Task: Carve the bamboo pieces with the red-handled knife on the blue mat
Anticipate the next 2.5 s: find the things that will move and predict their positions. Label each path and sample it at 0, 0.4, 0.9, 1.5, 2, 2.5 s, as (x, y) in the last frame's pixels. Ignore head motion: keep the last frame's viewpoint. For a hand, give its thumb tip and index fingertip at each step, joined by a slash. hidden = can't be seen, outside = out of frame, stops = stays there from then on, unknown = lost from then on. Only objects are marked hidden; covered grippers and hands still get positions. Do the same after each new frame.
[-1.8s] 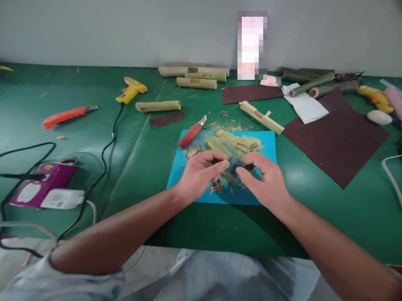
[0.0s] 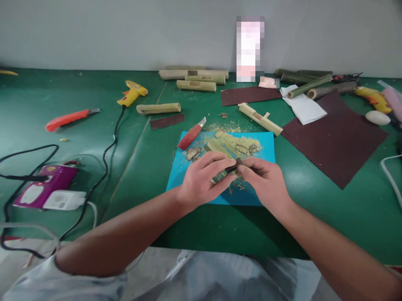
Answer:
small folded piece of dark sandpaper: (234, 166) (233, 166) (208, 146) (208, 146) (221, 161) (207, 149)
left hand: (232, 173)/(236, 165) (232, 173)/(238, 164) (210, 146)/(215, 141) (218, 154)/(222, 153) (218, 156)/(223, 153) (214, 150)/(219, 147)
right hand: (238, 167)/(240, 175) (239, 166)/(238, 172) (236, 174)/(239, 165) (236, 174)/(241, 175) stops

